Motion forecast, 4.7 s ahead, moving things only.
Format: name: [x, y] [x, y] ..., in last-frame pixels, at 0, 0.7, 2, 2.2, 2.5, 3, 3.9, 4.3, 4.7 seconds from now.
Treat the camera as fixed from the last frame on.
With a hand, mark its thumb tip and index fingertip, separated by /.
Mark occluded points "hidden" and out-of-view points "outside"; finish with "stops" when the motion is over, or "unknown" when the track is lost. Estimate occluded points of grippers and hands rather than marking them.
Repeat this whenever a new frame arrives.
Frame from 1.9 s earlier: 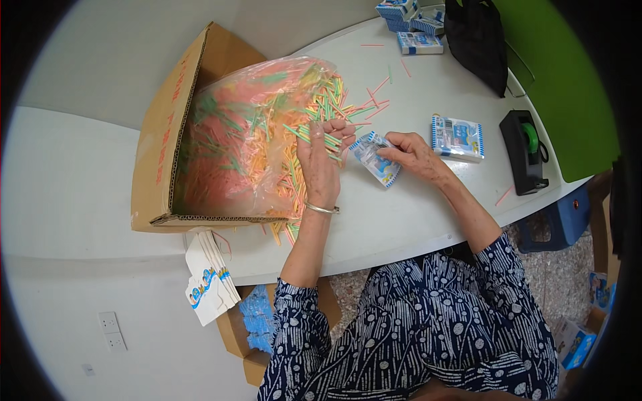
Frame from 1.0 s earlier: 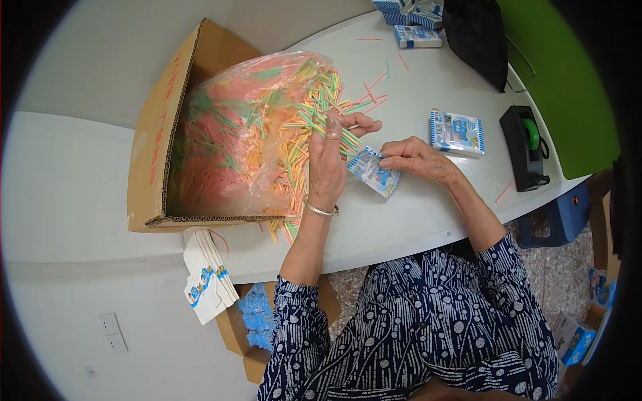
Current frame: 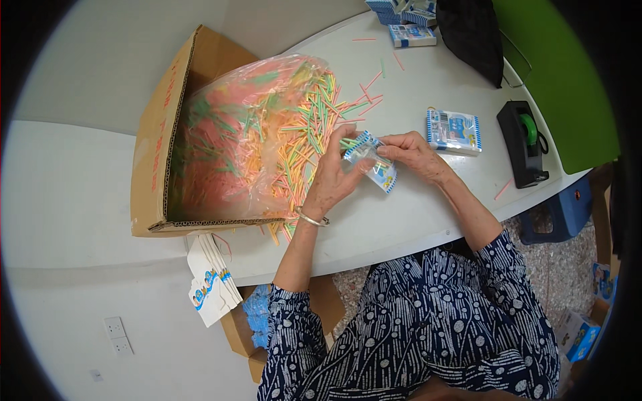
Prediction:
blue and white plastic pouch: [371, 162] [370, 154] [392, 202] stops
blue and white plastic pouch: [453, 129] [453, 129] [432, 122] [411, 141] [398, 170] [387, 163] [391, 131] [363, 109] [359, 110]
bunch of colored sticks: hidden hidden hidden hidden hidden hidden [309, 104] [320, 120] [335, 131]
left hand: [371, 158]/[354, 129] [367, 151]/[357, 122] [406, 139]/[393, 118] [403, 137]/[402, 132] [386, 152]/[387, 149] [339, 141]/[340, 117] [319, 112]/[315, 110] [325, 110]/[337, 108] [329, 115]/[340, 112]
right hand: [380, 152]/[369, 147] [377, 164]/[370, 159] [447, 122]/[448, 109] [419, 147]/[421, 129] [404, 162]/[409, 161] [401, 160]/[412, 166] [404, 132]/[403, 146] [367, 114]/[358, 115] [369, 112]/[361, 118]

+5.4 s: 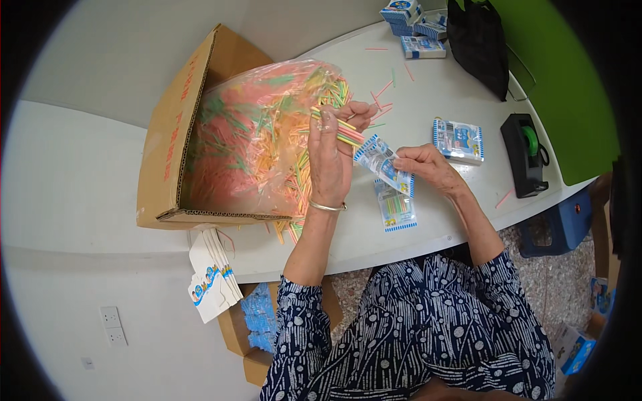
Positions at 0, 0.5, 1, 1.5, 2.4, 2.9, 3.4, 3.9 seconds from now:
blue and white plastic pouch: [384, 165] [391, 168] [398, 145] [390, 151] [386, 160] [386, 159] [387, 171] [392, 183]
bunch of colored sticks: [338, 127] [379, 161] hidden hidden hidden hidden hidden hidden
small bunch of colored sticks: hidden hidden hidden [331, 139] [366, 126] hidden hidden hidden
left hand: [328, 111]/[347, 110] [358, 136]/[370, 131] [350, 158]/[342, 158] [339, 153]/[336, 151] [367, 133]/[364, 111] [376, 148]/[378, 126] [382, 162]/[381, 131] [390, 176]/[391, 150]
right hand: [396, 163]/[394, 174] [399, 164]/[394, 167] [412, 145]/[404, 146] [406, 148]/[400, 149] [396, 157]/[390, 154] [396, 156]/[387, 157] [389, 175]/[385, 175] [398, 189]/[395, 182]

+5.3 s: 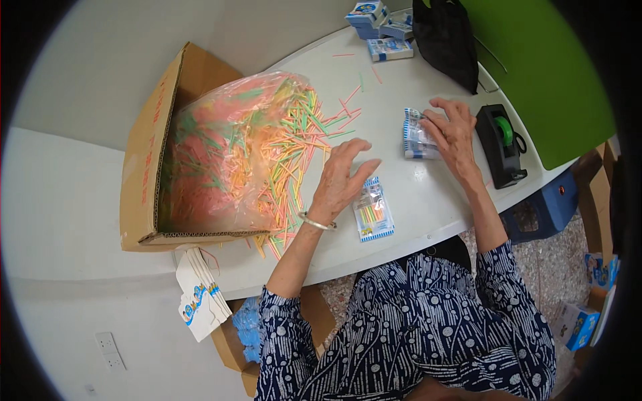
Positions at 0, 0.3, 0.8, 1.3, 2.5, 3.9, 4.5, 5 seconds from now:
blue and white plastic pouch: [425, 132] [394, 159] [371, 178] [360, 177] [365, 160] [385, 131] [380, 135] [378, 138]
left hand: [376, 166]/[369, 147] [381, 159]/[380, 156] [356, 170]/[355, 163] [321, 114]/[309, 117] [310, 119]/[300, 117] [313, 163]/[301, 123] [300, 149]/[308, 115] [312, 135]/[312, 126]
right hand: [424, 126]/[426, 116] [397, 158]/[393, 137] [380, 168]/[387, 167] [371, 168]/[381, 170] [376, 153]/[385, 159] [397, 131]/[398, 139] [393, 135]/[394, 141] [390, 137]/[391, 142]

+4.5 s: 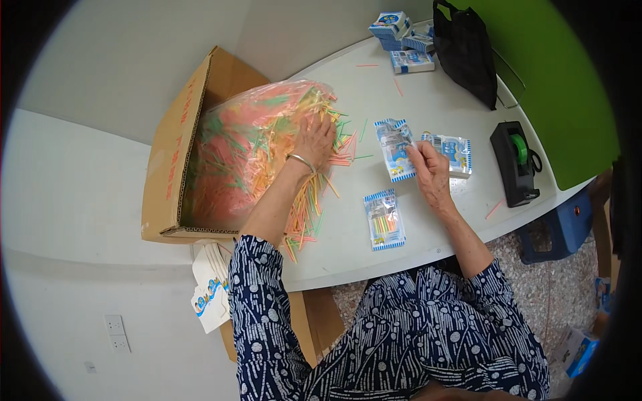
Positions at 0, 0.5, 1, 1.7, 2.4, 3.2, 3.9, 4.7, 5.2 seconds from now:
blue and white plastic pouch: [396, 149] [395, 151] [394, 151] [393, 151] [394, 147] [359, 129] [375, 178] [377, 181] [379, 195]
bunch of colored sticks: hidden hidden hidden hidden [327, 123] [334, 143] [318, 142] [375, 184] hidden
left hand: [322, 157]/[330, 125] [334, 144]/[334, 136] [340, 146]/[338, 142] [340, 160]/[346, 142] [335, 139]/[331, 134] [343, 138]/[341, 136] [314, 128]/[331, 126] [370, 178]/[363, 151] [378, 190]/[374, 167]
right hand: [409, 149]/[410, 155] [406, 151]/[408, 156] [406, 151]/[408, 156] [405, 152]/[407, 156] [404, 148]/[404, 156] [362, 133]/[354, 132] [380, 176]/[379, 184] [388, 179]/[378, 179] [382, 201]/[377, 199]

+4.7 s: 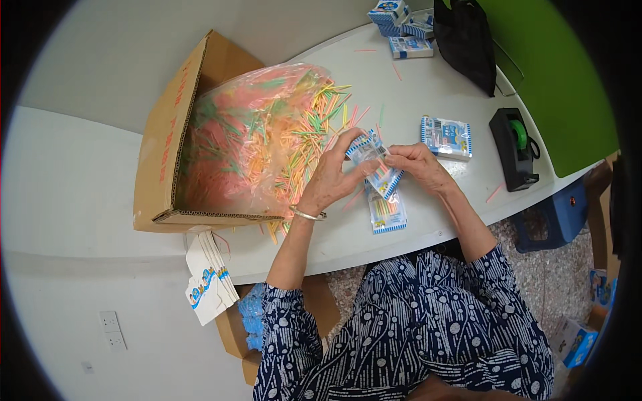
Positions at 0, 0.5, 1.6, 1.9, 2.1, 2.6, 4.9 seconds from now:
blue and white plastic pouch: [375, 163] [378, 177] [384, 210] stops
blue and white plastic pouch: [446, 136] [446, 136] [446, 136] [439, 133] [438, 133] [441, 121] [419, 140]
left hand: [370, 159]/[362, 132] [378, 171]/[374, 148] [351, 193]/[354, 187] [347, 157]/[352, 150] [352, 145]/[354, 130] [381, 123]/[355, 109] [312, 120]/[320, 109]
right hand: [387, 160]/[377, 161] [382, 183]/[377, 181] [444, 132]/[449, 122] [444, 128]/[446, 118] [444, 129]/[447, 119] [452, 120]/[457, 115] [429, 141]/[430, 140]

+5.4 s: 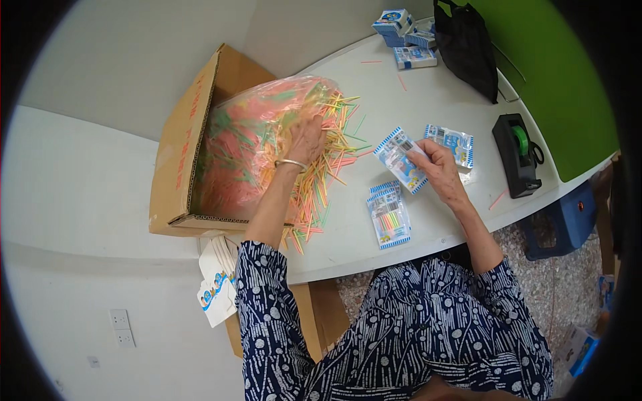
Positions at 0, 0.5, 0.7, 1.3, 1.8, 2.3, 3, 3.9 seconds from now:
blue and white plastic pouch: [402, 159] [380, 169] [375, 168] [375, 177] [376, 180] [377, 181] [344, 161] [351, 156]
bunch of colored sticks: [315, 118] [318, 141] [316, 137] [331, 144] [323, 147] [331, 149] [316, 148] [351, 158]
left hand: [321, 131]/[321, 126] [320, 133]/[333, 136] [321, 129]/[336, 132] [335, 137]/[353, 139] [326, 138]/[344, 136] [347, 151]/[367, 148] [302, 143]/[313, 135] [342, 148]/[331, 122]
right hand: [411, 153]/[408, 153] [385, 161]/[382, 159] [380, 161]/[378, 165] [375, 173]/[379, 172] [379, 171]/[383, 179] [377, 176]/[377, 180] [345, 152]/[340, 153] [357, 142]/[347, 143]

